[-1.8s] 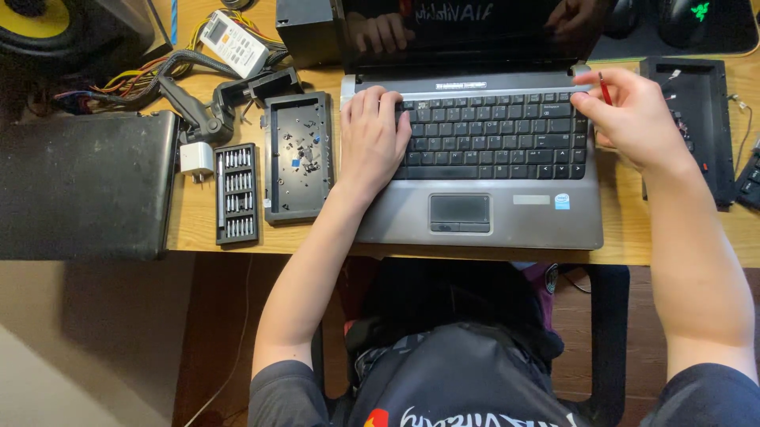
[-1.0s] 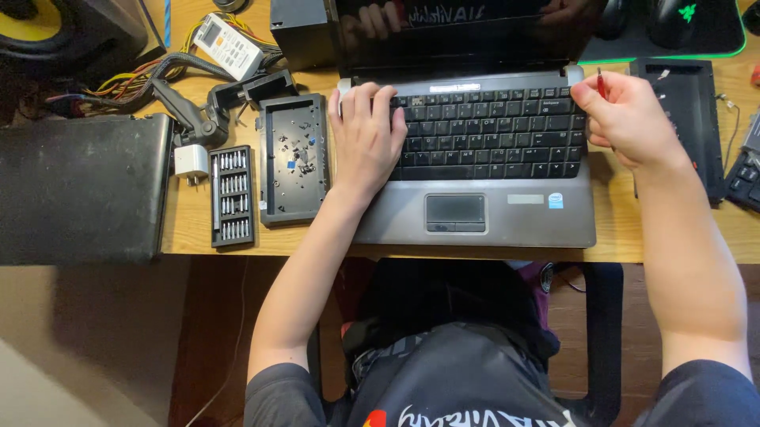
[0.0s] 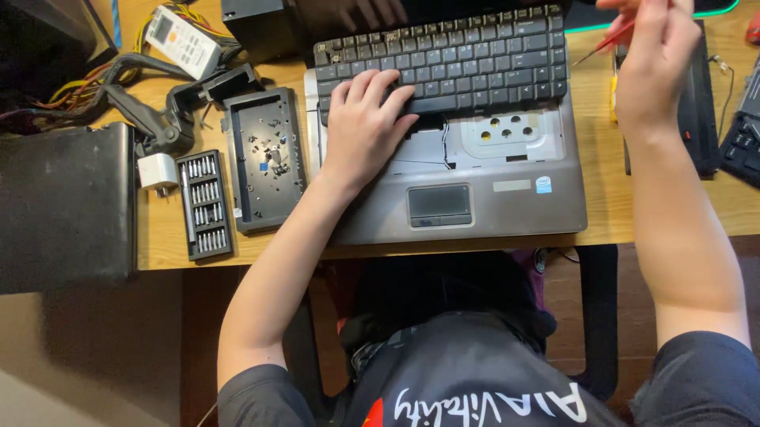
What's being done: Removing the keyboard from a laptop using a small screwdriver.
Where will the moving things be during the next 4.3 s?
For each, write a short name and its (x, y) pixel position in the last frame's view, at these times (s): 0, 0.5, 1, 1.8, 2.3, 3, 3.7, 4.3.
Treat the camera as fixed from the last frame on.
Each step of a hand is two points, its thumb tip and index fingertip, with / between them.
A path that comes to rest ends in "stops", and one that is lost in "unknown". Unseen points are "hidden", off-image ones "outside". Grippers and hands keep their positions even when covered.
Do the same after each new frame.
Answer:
black laptop keyboard: (442, 64) (440, 66) (438, 55) (438, 58) (439, 57) (437, 45) stops
small red screwdriver: (610, 39) (554, 69) (473, 96) (478, 113) (481, 109) (475, 110) (462, 116) (457, 121)
left hand: (412, 119)/(410, 89) (413, 117)/(398, 113) (411, 106)/(400, 96) (428, 149)/(405, 87) stops
right hand: outside/(613, 24) (578, 42)/(544, 70) (461, 114)/(456, 115) (468, 121)/(456, 121) (467, 120)/(455, 119) (465, 123)/(455, 120) (450, 126)/(440, 117) (446, 129)/(436, 121)

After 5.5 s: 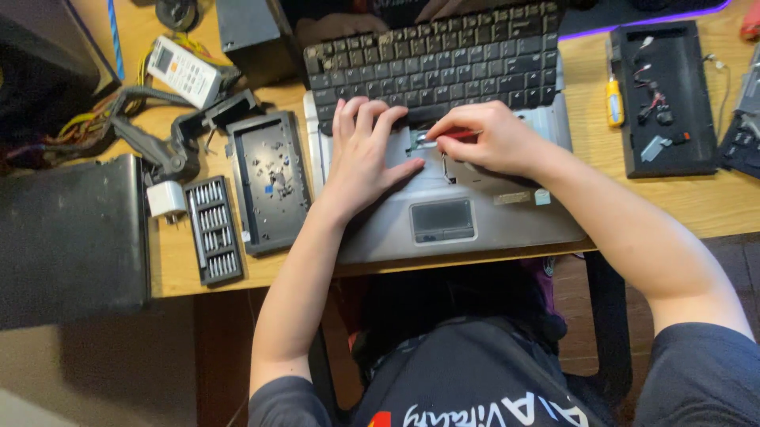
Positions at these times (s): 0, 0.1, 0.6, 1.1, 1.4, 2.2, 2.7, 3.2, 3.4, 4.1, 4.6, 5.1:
black laptop keyboard: (432, 69) (432, 68) (433, 70) (430, 79) (430, 90) (425, 89) (425, 83) stops
right hand: (443, 144)/(433, 136) (443, 144)/(433, 135) (443, 141)/(433, 138) (441, 141)/(431, 139) (441, 144)/(430, 142) (438, 146)/(432, 146) (443, 146)/(436, 146) (442, 150)/(430, 146) stops

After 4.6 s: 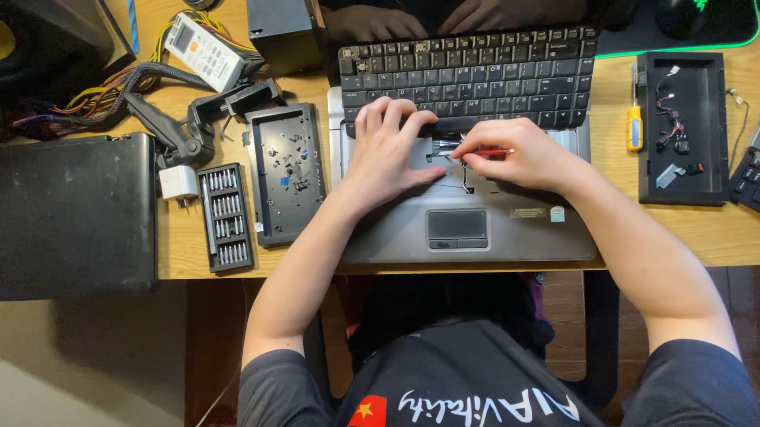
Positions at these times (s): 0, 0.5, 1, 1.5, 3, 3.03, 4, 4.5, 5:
right hand: (470, 161)/(457, 154) (471, 162)/(458, 156) (470, 163)/(458, 157) (472, 164)/(460, 157) (477, 163)/(472, 151) (477, 164)/(472, 151) (468, 163)/(463, 152) (478, 162)/(474, 151) (478, 159)/(473, 149)

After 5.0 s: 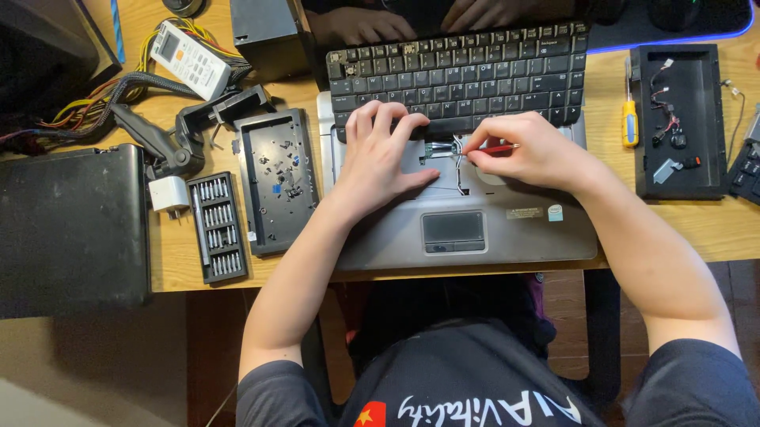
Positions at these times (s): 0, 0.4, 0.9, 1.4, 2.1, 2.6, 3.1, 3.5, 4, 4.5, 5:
small red screwdriver: (488, 149) (480, 154) (479, 155) (476, 156) (475, 156) (475, 156) (474, 155) (474, 154) (473, 157) (477, 155) (484, 154)

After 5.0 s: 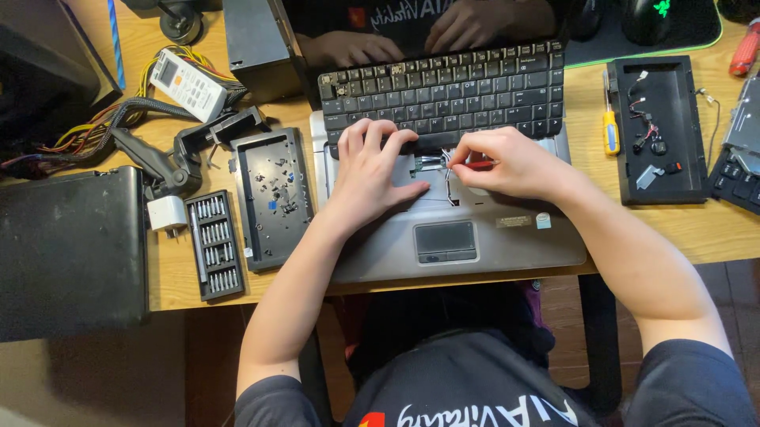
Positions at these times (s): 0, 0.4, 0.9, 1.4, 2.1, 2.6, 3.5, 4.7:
small red screwdriver: (473, 165) (478, 160) (487, 157) (481, 161) (477, 161) (481, 158) (456, 156) (481, 153)
right hand: (455, 174)/(454, 166) (462, 171)/(456, 162) (472, 170)/(464, 160) (469, 173)/(457, 165) (466, 175)/(454, 163) (465, 171)/(455, 160) (444, 164)/(435, 162) (467, 164)/(457, 161)

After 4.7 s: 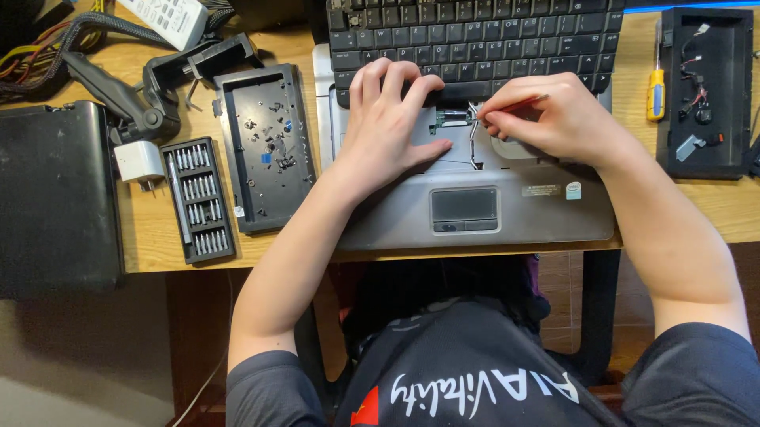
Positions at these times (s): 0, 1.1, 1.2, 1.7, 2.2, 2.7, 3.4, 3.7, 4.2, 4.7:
right hand: (494, 118)/(482, 114) (486, 107)/(477, 108) (486, 106)/(477, 108) (487, 102)/(474, 101) (484, 107)/(469, 101) (484, 113)/(467, 108) (480, 110)/(464, 111) (479, 112)/(463, 112) (477, 118)/(462, 113) (487, 113)/(471, 102)

